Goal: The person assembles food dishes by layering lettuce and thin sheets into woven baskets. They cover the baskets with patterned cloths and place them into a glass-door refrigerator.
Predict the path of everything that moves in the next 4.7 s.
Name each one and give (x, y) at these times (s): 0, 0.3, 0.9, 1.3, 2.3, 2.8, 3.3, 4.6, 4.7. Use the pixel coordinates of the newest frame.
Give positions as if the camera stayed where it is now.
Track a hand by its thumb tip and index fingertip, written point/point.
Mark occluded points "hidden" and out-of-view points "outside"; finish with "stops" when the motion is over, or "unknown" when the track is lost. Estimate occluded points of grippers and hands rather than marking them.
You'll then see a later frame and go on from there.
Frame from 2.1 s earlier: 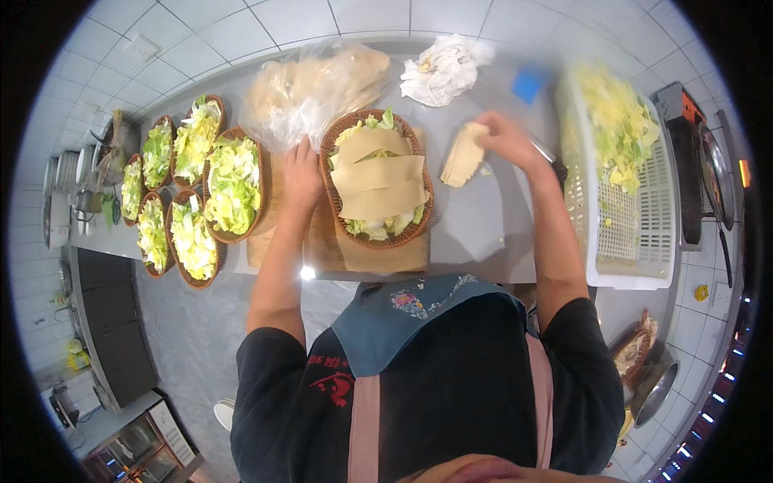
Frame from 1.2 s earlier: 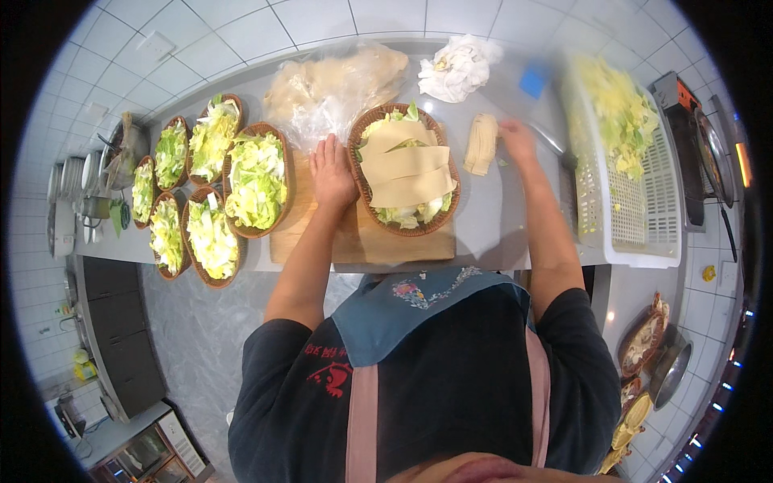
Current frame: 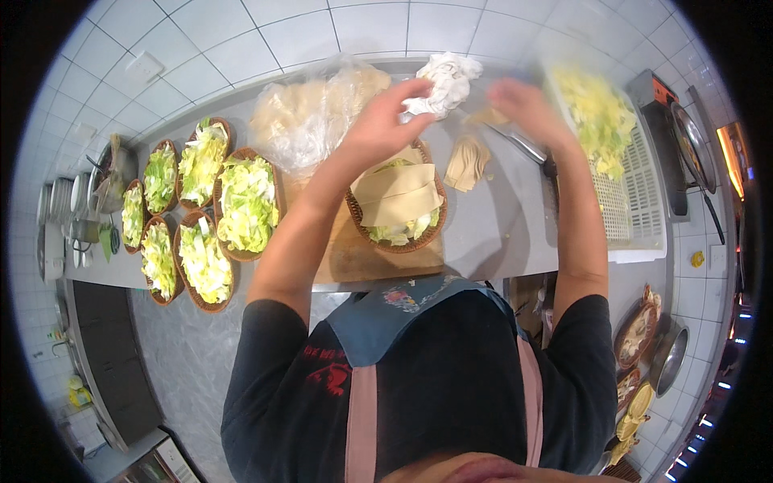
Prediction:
tofu skin strip: (486, 117) (457, 120) (402, 165) stops
tofu skin strip: hidden hidden hidden hidden (441, 99) (379, 176) (372, 182) (386, 177) (386, 177)
left hand: (431, 117)/(428, 88) (462, 132)/(467, 118) (374, 123)/(371, 129) (380, 136)/(372, 128) (434, 69)/(447, 75) (361, 173)/(379, 152) (354, 151)/(362, 138) (379, 149)/(380, 137) (379, 150)/(380, 137)
right hand: (497, 102)/(492, 96) (485, 96)/(477, 88) (449, 204)/(449, 203) (466, 184)/(469, 182) (465, 94)/(457, 92) (449, 195)/(446, 184) (431, 241)/(432, 234) (455, 145)/(464, 141) (456, 148)/(465, 143)

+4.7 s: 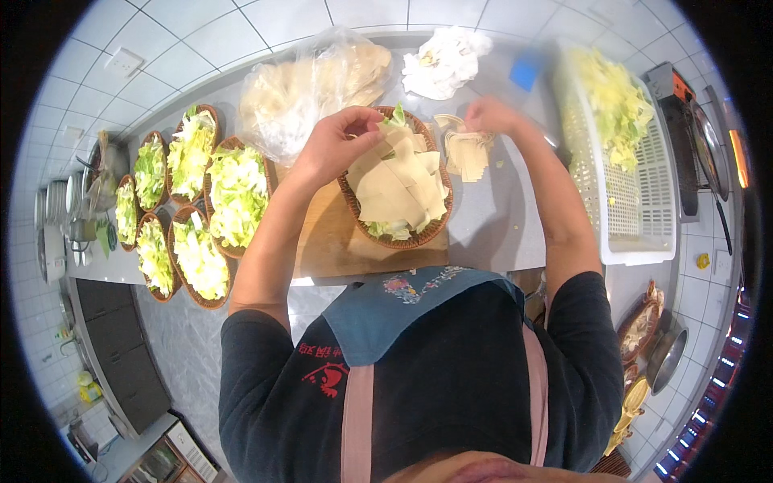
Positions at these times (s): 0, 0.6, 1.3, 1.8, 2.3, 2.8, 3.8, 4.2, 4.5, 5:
tofu skin strip: (449, 122) (478, 91) (425, 191) (410, 173) (403, 184) stops
tofu skin strip: hidden (439, 109) (439, 109) (439, 109) (439, 109) (457, 101) (385, 167) (380, 173) stops
left hand: (377, 137)/(378, 122) (383, 128)/(381, 111) (393, 222)/(393, 205) (395, 220)/(386, 199) (387, 205)/(380, 196) (360, 177)/(351, 159) (371, 213)/(366, 202) (360, 208)/(353, 205) (345, 200)/(335, 191) (347, 198)/(345, 184)
right hand: (461, 130)/(471, 125) (492, 71)/(485, 72) (455, 161)/(438, 152) (433, 117)/(423, 104) (474, 103)/(479, 108) (455, 95)/(454, 98) (400, 109)/(391, 99) (462, 93)/(465, 87) (476, 118)/(477, 117) (465, 82)/(471, 78)

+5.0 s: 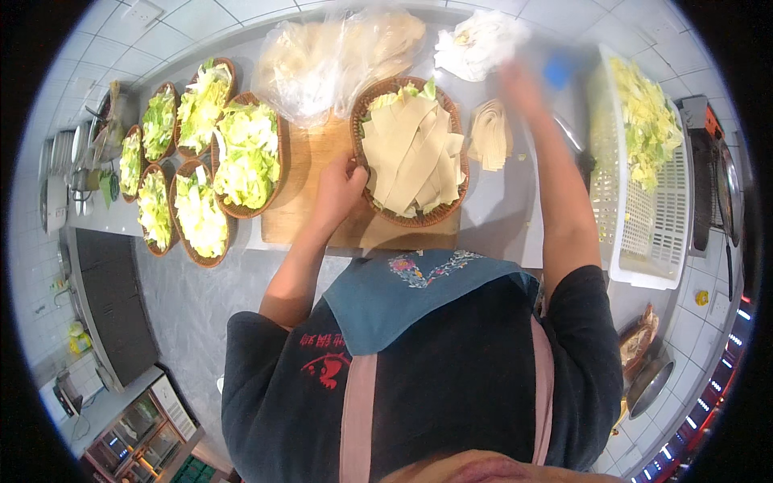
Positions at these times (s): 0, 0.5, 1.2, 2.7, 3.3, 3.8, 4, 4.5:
white cartoon-patterned cloth: (502, 34) (500, 34) outside outside (473, 2) outside outside (420, 103)
left hand: (357, 169)/(357, 154) (353, 163)/(354, 147) (351, 148)/(338, 130) outside outside outside outside outside
right hand: (495, 69)/(502, 65) (492, 49)/(500, 47) outside outside outside outside outside (629, 20)/(610, 2)

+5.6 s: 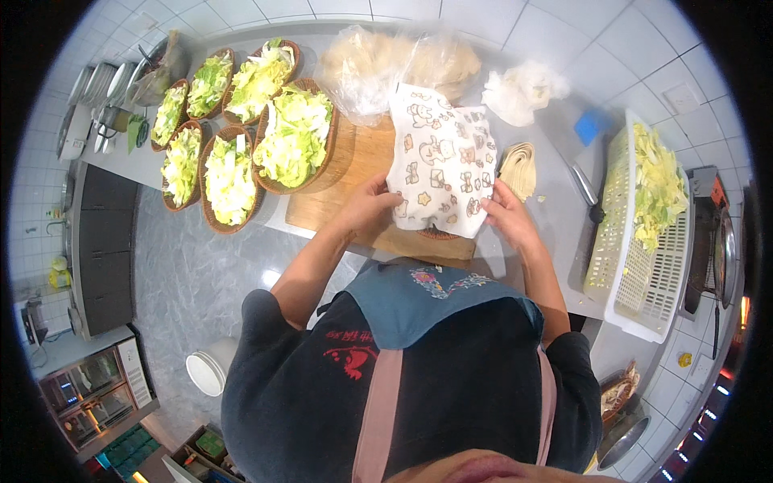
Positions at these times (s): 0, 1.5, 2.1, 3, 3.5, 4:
oval woven basket of lettuce and tofu sheets: (442, 173) (151, 182) (136, 182) (139, 162) stops
white cartoon-patterned cloth: (442, 162) (134, 187) (125, 183) (140, 160) stops
oval woven basket with mushrooms: (617, 394) (617, 394) (617, 394) (617, 394) (617, 394) (609, 379)
left hand: (402, 201)/(410, 176) (161, 217)/(159, 197) (145, 202)/(145, 193) (152, 193)/(143, 198) (269, 90)/(275, 79) (438, 182)/(438, 178)
right hand: (483, 201)/(481, 178) (402, 155)/(408, 131) (348, 162)/(364, 141) (375, 192)/(391, 170) (574, 297)/(577, 280) (587, 388)/(579, 382)

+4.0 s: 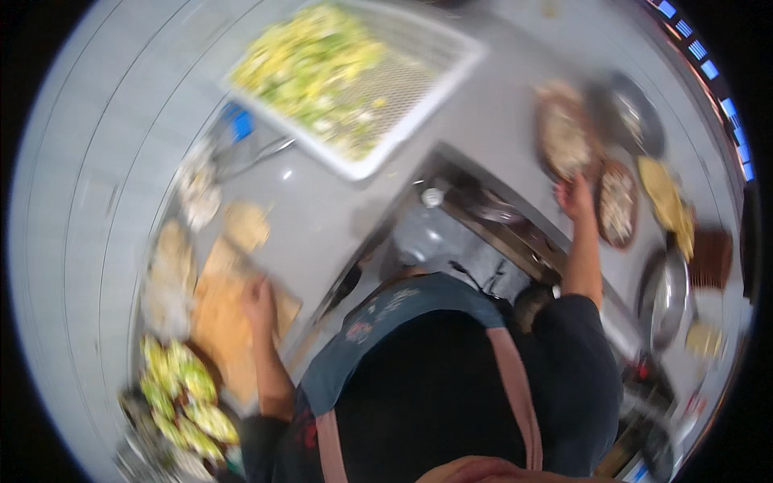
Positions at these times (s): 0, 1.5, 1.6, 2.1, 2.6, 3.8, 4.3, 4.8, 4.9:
oval woven basket with mushrooms: (568, 139) (306, 207) (306, 207) (305, 208) (302, 207) (296, 204) stops
handful of chopped lettuce: hidden hidden hidden hidden (356, 98) (361, 125) (325, 86) (261, 215) (262, 215)
left hand: (264, 285)/(264, 282) (281, 266)/(282, 262) (281, 257)/(281, 251) (289, 242)/(279, 232) (290, 246)/(283, 237) (283, 239)/(279, 228) (244, 220)/(231, 216) (226, 182)/(250, 162) (245, 185)/(261, 171)
right hand: (572, 169)/(562, 176) (363, 249)/(368, 242) (366, 240)/(364, 233) (356, 40)/(361, 36) (363, 83)/(358, 77) (375, 144)/(341, 127) (333, 84)/(329, 65) (286, 211)/(276, 185) (291, 211)/(275, 184)

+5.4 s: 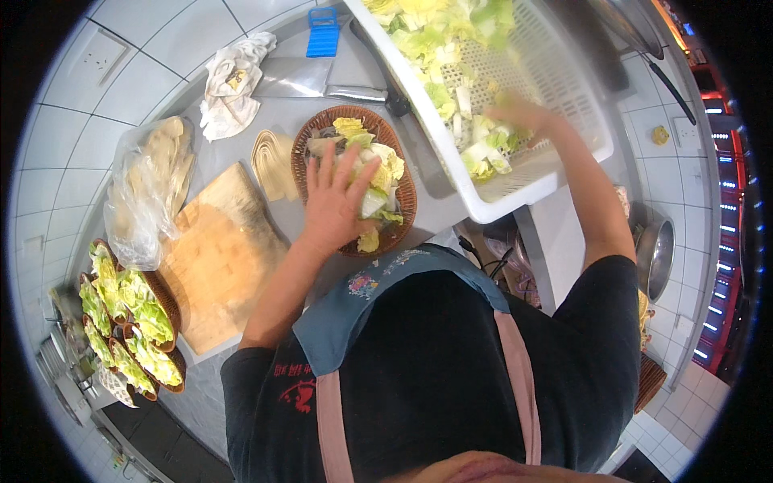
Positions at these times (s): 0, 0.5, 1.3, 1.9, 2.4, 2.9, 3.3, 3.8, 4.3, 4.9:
handful of chopped lettuce: (366, 175) (348, 158) (348, 158) (348, 158) (348, 158) (348, 158) (348, 158) hidden hidden hidden
handful of chopped lettuce: (489, 145) (471, 138) (361, 198) (366, 201) (366, 201) (366, 201) (366, 201) (366, 201) hidden hidden
handful of chopped lettuce: hidden hidden hidden (462, 151) (431, 110) (469, 148) (441, 93) (360, 158) (358, 166) (355, 164)
left hand: (372, 220)/(377, 157) (355, 186)/(318, 119) (331, 157)/(309, 128) (356, 223)/(353, 166) (349, 210)/(314, 153) (305, 172)/(275, 140) (296, 151)/(287, 127) (348, 160)/(319, 132) (350, 200)/(325, 165) (359, 227)/(355, 202)
right hand: (482, 115)/(498, 97) (466, 135)/(449, 113) (370, 164)/(355, 103) (475, 159)/(474, 139) (432, 124)/(405, 79) (468, 149)/(451, 120) (450, 114)/(425, 75) (389, 167)/(355, 153) (394, 157)/(382, 134) (471, 171)/(457, 115)

